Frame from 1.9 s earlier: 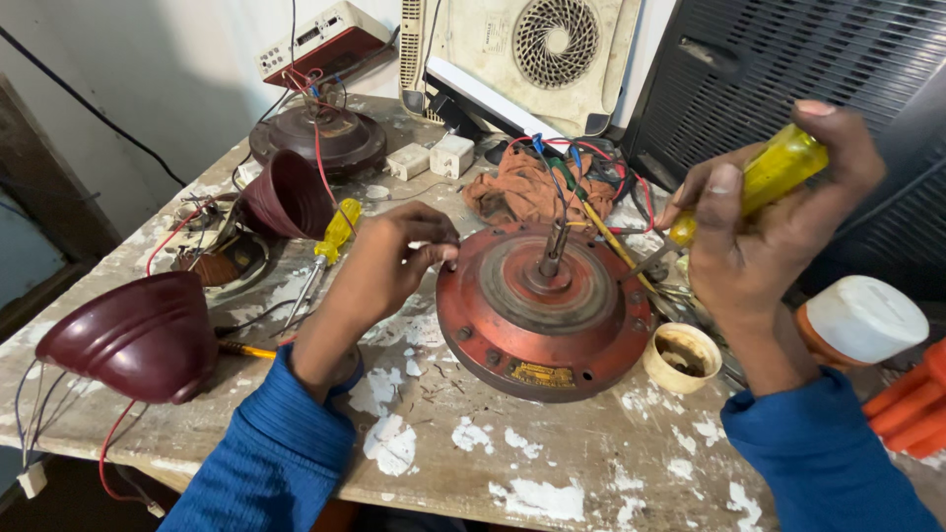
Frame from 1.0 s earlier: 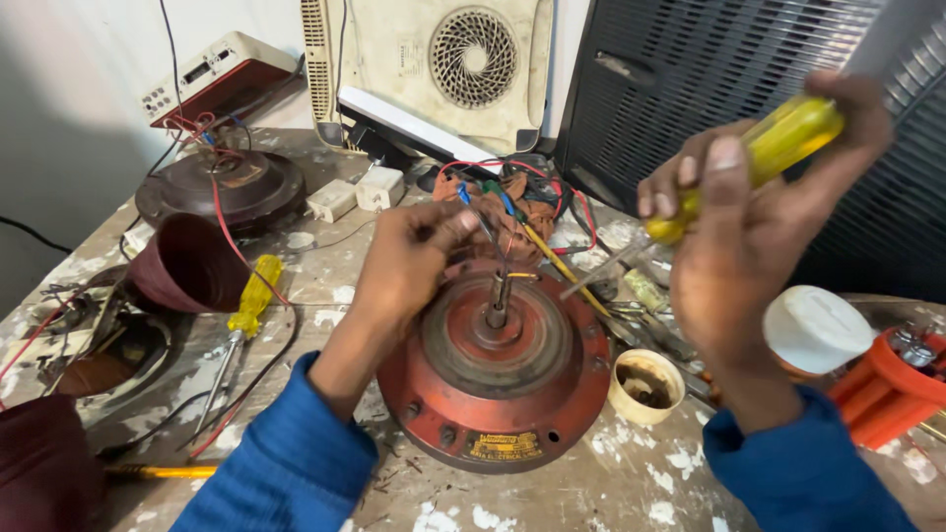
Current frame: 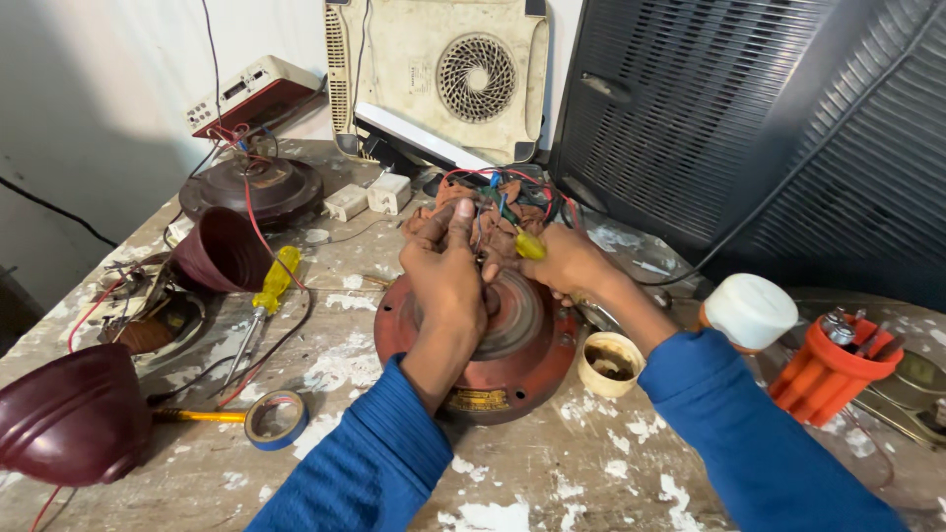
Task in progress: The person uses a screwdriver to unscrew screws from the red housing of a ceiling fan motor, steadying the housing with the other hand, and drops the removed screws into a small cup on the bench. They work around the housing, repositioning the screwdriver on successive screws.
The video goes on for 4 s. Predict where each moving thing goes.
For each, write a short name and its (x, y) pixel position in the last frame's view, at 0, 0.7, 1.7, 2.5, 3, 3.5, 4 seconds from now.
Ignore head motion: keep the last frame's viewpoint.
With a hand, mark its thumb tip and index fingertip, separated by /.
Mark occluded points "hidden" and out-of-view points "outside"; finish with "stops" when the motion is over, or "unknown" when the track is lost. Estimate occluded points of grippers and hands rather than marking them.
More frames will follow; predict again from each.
yellow-handled screwdriver: (569, 281) (592, 288) (584, 284) (545, 265) (591, 286) (559, 280) (584, 292)
red ceiling fan motor housing: (476, 328) (464, 323) (456, 317) (454, 321) (453, 323) (447, 323) (455, 328)
small metal screw: hidden hidden (379, 256) (382, 280) (373, 243) (396, 242) (407, 215)
left hand: (465, 202)/(475, 205) (391, 195)/(397, 194) (366, 238)/(377, 244) (366, 285)/(376, 283) (359, 234)/(369, 240) (388, 230)/(395, 237) (397, 211)/(404, 210)
right hand: (517, 267)/(534, 267) (534, 282)/(565, 284) (508, 273)/(534, 286) (474, 256)/(502, 257) (519, 286)/(540, 288) (486, 266)/(508, 271) (519, 249)/(536, 264)

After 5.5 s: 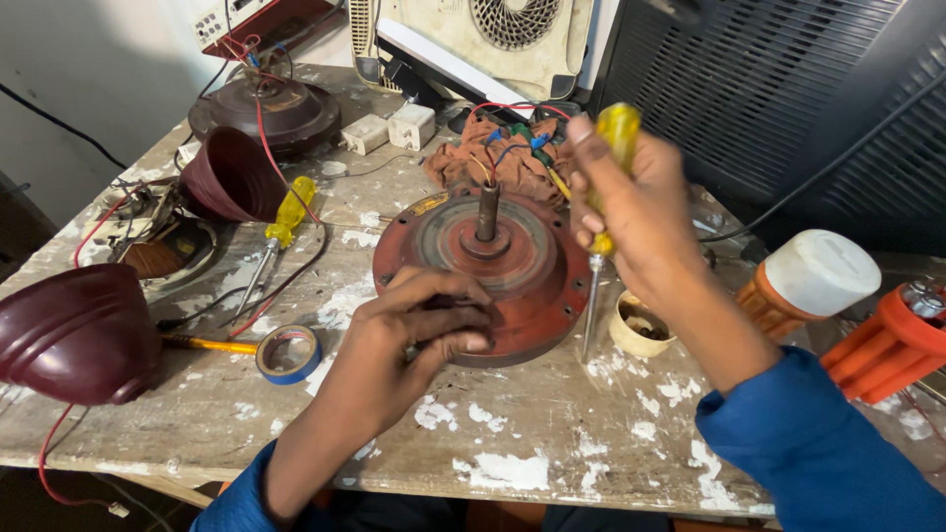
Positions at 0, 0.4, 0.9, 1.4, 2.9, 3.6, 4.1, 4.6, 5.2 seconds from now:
yellow-handled screwdriver: (603, 222) (633, 163) (558, 191) (547, 192) (517, 188) (513, 195) (537, 193) (741, 126) (770, 146)
small metal screw: hidden (489, 344) (493, 344) (492, 344) (489, 348) (485, 346) (494, 344) (534, 314) (576, 282)
left hand: (479, 352)/(487, 324) (485, 369)/(487, 337) (482, 377)/(483, 337) (482, 377)/(480, 340) (497, 319)/(497, 295) (493, 331)/(501, 300) (487, 363)/(497, 331) (516, 328)/(518, 295) (578, 272)/(579, 259)
right hand: (580, 123)/(575, 162) (724, 20)/(635, 83) (603, 37)/(542, 119) (594, 20)/(527, 115) (442, 174)/(501, 9) (494, 163)/(481, 69) (514, 104)/(540, 78) outside/(817, 22) (878, 51)/(886, 36)

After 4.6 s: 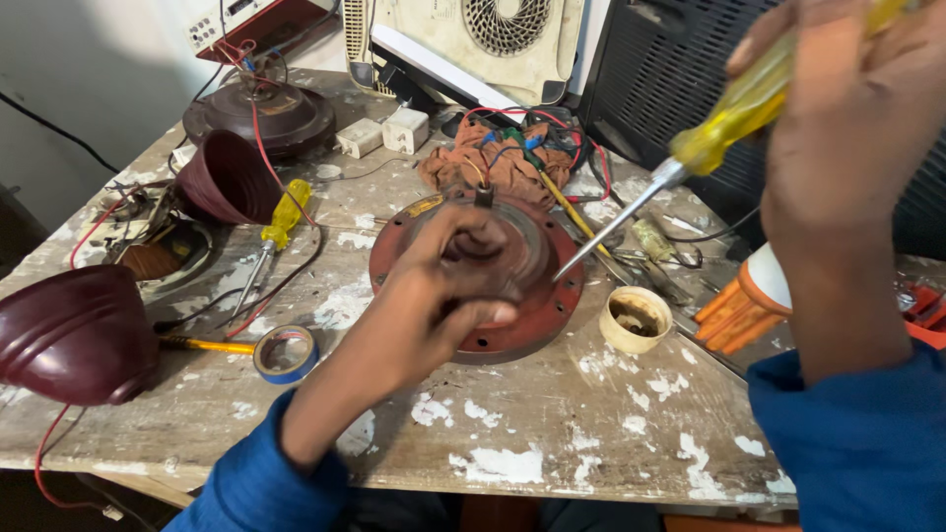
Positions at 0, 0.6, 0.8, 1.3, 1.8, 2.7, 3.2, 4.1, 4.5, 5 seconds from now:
yellow-handled screwdriver: (724, 130) (753, 150) (752, 152) (756, 149) (750, 142) (683, 136) (637, 132) (620, 127) (619, 121) (603, 126)
small metal screw: (527, 314) (568, 282) stops
left hand: (510, 327)/(511, 295) (570, 272)/(571, 259) (566, 270)/(571, 255) (566, 267)/(577, 254) (562, 267)/(570, 263) (567, 277)/(567, 267) (558, 281)/(572, 266) (550, 279)/(564, 260) (556, 289)/(554, 268) (555, 276)/(561, 267)
right hand: (815, 10)/(794, 32) (852, 59)/(859, 45) (853, 59)/(857, 45) (858, 48)/(873, 28) (843, 45)/(859, 16) (734, 28)/(726, 41) (635, 41)/(642, 54) (619, 87)/(610, 54) (581, 92)/(600, 24) (589, 81)/(590, 26)

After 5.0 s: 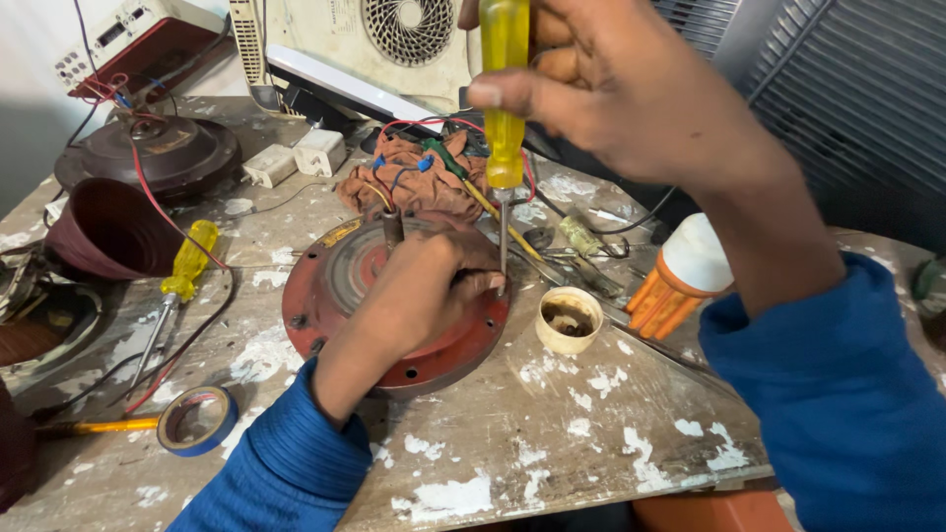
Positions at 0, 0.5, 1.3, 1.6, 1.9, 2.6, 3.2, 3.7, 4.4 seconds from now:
yellow-handled screwdriver: (504, 133) (520, 132) (516, 139) (511, 139) (513, 156) (526, 160) (541, 160) (534, 159) (534, 147)
right hand: (481, 90)/(475, 33) (511, 45)/(477, 24) (506, 81)/(490, 36) (456, 83)/outside (485, 114)/(481, 48) (478, 112)/(509, 62) (507, 80)/(561, 73) (526, 102)/(517, 86) (490, 85)/(523, 27)

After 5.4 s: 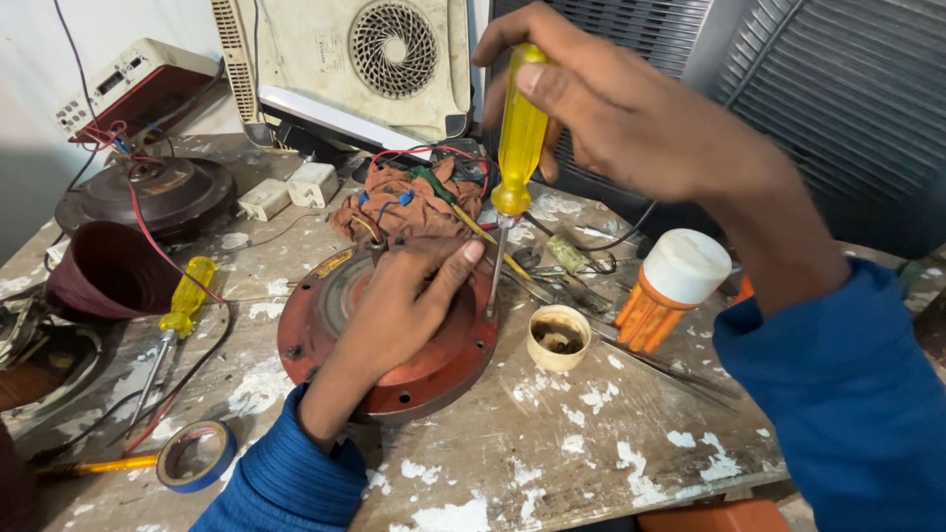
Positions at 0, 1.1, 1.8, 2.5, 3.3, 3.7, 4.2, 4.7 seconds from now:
left hand: (474, 251)/(467, 267) (491, 295)/(491, 275) (497, 301)/(496, 281) (494, 298)/(500, 286) (499, 298)/(495, 283) (502, 311)/(497, 290) (502, 309)/(492, 297) (494, 302)/(499, 288)
right hand: (516, 85)/(491, 68) (506, 116)/(495, 62) (507, 132)/(474, 59) (500, 138)/(473, 53) (499, 110)/(483, 66) (506, 124)/(500, 75) (510, 132)/(487, 73) (502, 143)/(493, 82)

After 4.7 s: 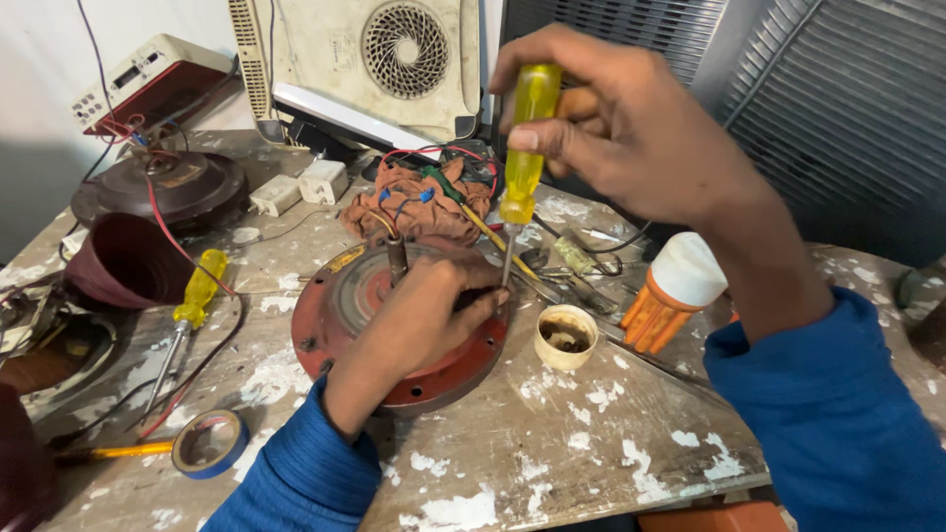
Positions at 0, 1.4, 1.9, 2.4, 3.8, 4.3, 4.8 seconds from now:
left hand: (501, 301)/(506, 288) (505, 300)/(503, 286) (500, 276)/(506, 250) (494, 282)/(500, 261) (506, 290)/(502, 280) (507, 299)/(504, 285) (506, 298)/(506, 282)
right hand: (516, 145)/(508, 85) (499, 129)/(518, 72) (495, 141)/(508, 84) (519, 139)/(486, 87) (533, 115)/(494, 69) (522, 121)/(487, 73) (509, 121)/(542, 88)

